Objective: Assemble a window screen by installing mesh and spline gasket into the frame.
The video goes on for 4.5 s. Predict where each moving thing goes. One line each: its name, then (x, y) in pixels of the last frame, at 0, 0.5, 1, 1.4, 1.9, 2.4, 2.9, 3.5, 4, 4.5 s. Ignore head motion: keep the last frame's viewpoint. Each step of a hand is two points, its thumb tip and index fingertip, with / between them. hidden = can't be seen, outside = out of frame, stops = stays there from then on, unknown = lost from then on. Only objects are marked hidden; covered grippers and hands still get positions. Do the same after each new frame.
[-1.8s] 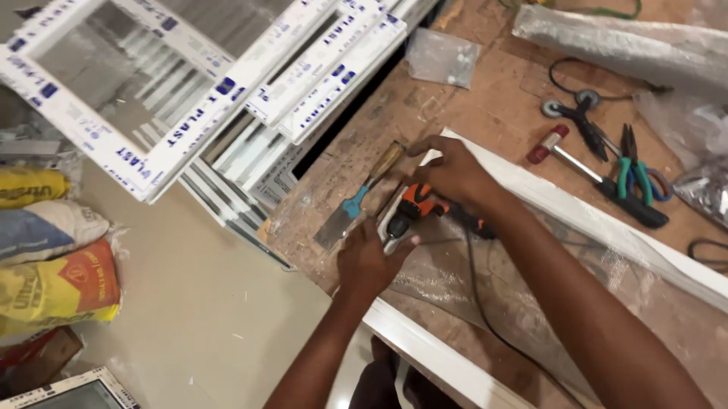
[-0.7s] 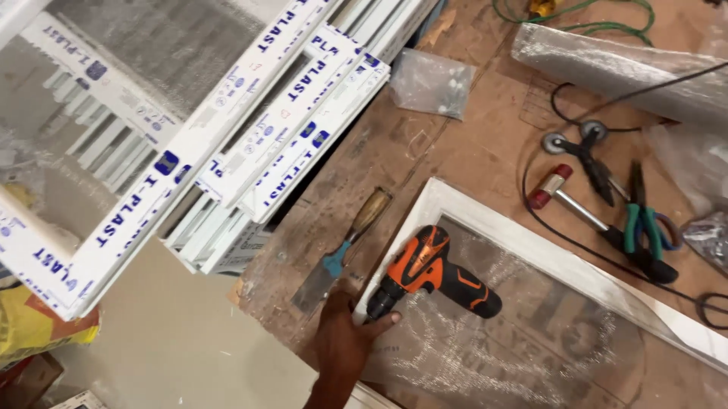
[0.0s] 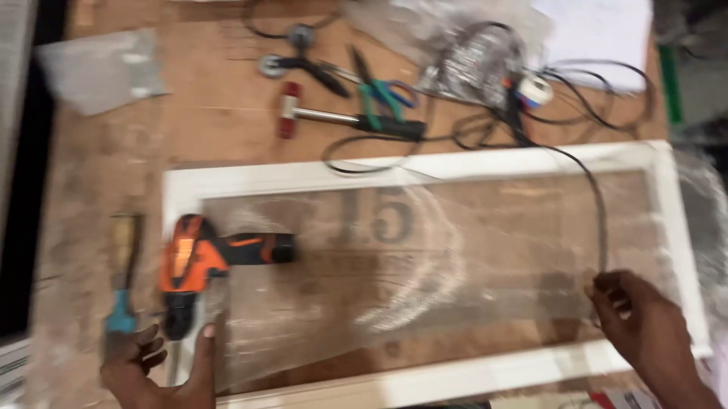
black rubber spline cord: (557, 149) (595, 199) (575, 269) (586, 221) (539, 172) (565, 181) (578, 214) stops
translucent screen mesh sheet: (427, 256) (427, 256) (422, 276) (431, 295) (439, 299) (439, 294) (458, 268) (447, 249) (439, 245) (412, 254)
left hand: (218, 332)/(154, 333) (477, 388)/(451, 370) (519, 378)/(473, 354) outside/(509, 382) outside outside outside outside (442, 406)/outside (439, 402)/(437, 407)
right hand: (592, 294)/(599, 281) (644, 403)/(640, 383) outside (723, 227)/(716, 225) (686, 195)/(679, 195) (696, 221)/(696, 211) outside outside/(518, 397) outside/(504, 380) outside/(482, 386)

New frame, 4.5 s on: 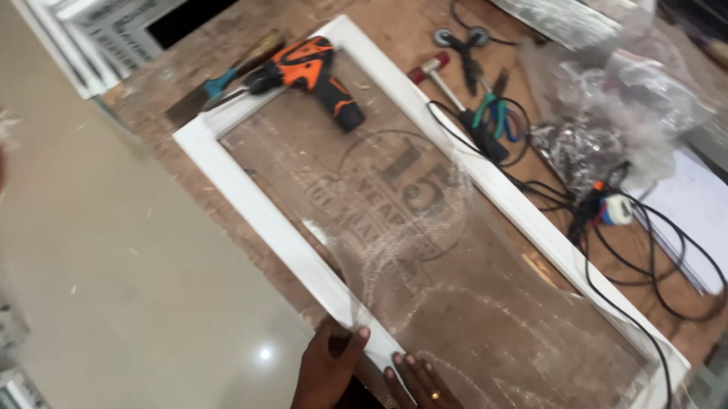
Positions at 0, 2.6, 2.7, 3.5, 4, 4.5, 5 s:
translucent screen mesh sheet: (438, 256) (417, 270) (413, 274) (426, 304) (412, 268) (421, 268) (438, 272)
black two-wheel spline roller: (464, 48) (531, 216) (534, 256) (537, 272) (529, 259) (522, 270) (532, 282)
left hand: (363, 330)/(355, 338) (356, 358)/(343, 358) (355, 354)/(338, 371) (350, 367)/(331, 388) (355, 350)/(327, 351) (375, 359)/(364, 338) outside/(377, 344)
right hand: (394, 405)/(394, 366) (526, 232)/(528, 230) (525, 269)/(531, 274) (551, 284)/(534, 258) (545, 261)/(542, 257) (528, 286)/(533, 269) (540, 299)/(533, 264)

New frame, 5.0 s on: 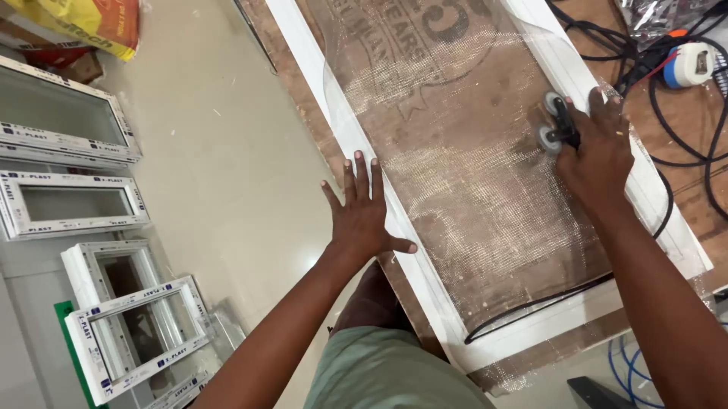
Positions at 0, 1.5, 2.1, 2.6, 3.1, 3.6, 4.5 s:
translucent screen mesh sheet: (455, 114) (477, 111) stops
black two-wheel spline roller: (565, 127) (666, 217) (522, 318) (551, 306) (575, 284) (624, 266) (701, 233)
left hand: (416, 256)/(371, 161) (472, 310)/(456, 248) (476, 308)/(462, 247) (472, 312)/(456, 252) stops
right hand: (570, 146)/(568, 102) (665, 194)/(671, 173) (516, 327)/(527, 313) (544, 322)/(552, 312) (561, 300)/(575, 290) (601, 283)/(617, 275) (647, 245)/(672, 260)

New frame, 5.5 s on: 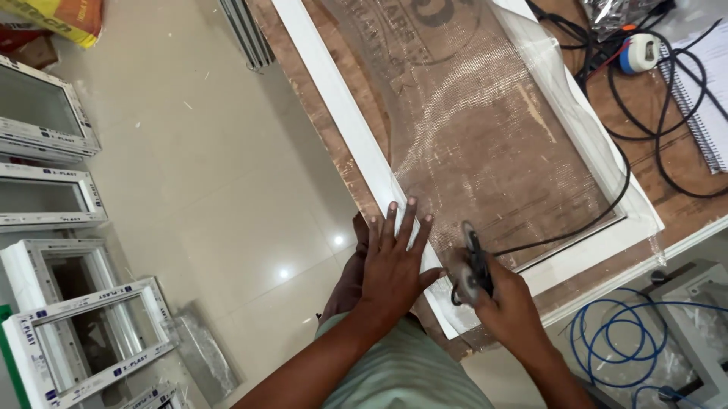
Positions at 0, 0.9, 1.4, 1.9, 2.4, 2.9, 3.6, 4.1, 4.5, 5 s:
black two-wheel spline roller: (477, 268) (494, 284) (509, 260) (522, 240) (529, 219) (547, 208) (529, 217) (523, 210) (514, 202) (516, 204)
left hand: (443, 273)/(430, 217) (442, 262)/(418, 207) (451, 266)/(416, 201) (469, 226)/(436, 162) (484, 218)/(449, 146) (484, 217)/(446, 146) (483, 219)/(448, 144) (482, 217)/(446, 144) stops
right hand: (470, 280)/(465, 255) (490, 292)/(504, 268) (501, 270)/(527, 266) (509, 244)/(522, 227) (519, 225)/(526, 213) (536, 214)/(549, 186) (513, 220)/(515, 208) (508, 216)/(510, 210) (500, 206)/(503, 202) (495, 202)/(500, 198)

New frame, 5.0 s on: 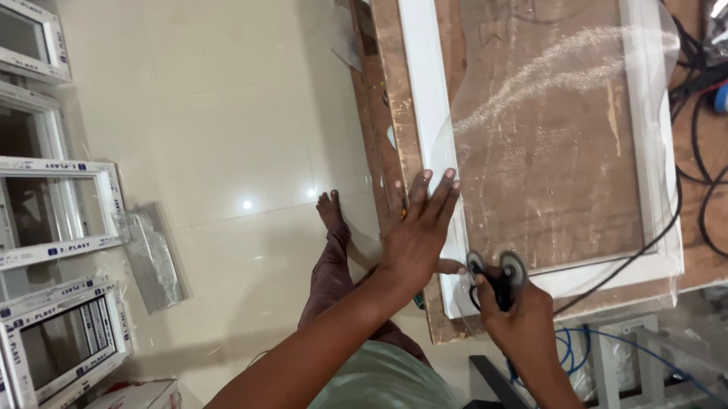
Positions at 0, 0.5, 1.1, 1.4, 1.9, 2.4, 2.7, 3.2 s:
black two-wheel spline roller: (499, 282) (500, 264) (502, 263) (505, 256) (505, 230) (507, 267) (513, 300) (524, 332)
left hand: (459, 275)/(452, 184) (464, 272)/(451, 191) (461, 252)/(464, 136) (463, 251)/(461, 140) (461, 254)/(455, 144) (468, 259)/(457, 139) (467, 260)/(458, 139) (474, 265)/(461, 142)
right hand: (478, 273)/(486, 266) (479, 259)/(486, 250) (483, 260)/(489, 251) (484, 250)/(489, 244) (484, 228)/(486, 226) (484, 263)/(492, 264) (493, 292)/(498, 286) (500, 315)/(506, 310)

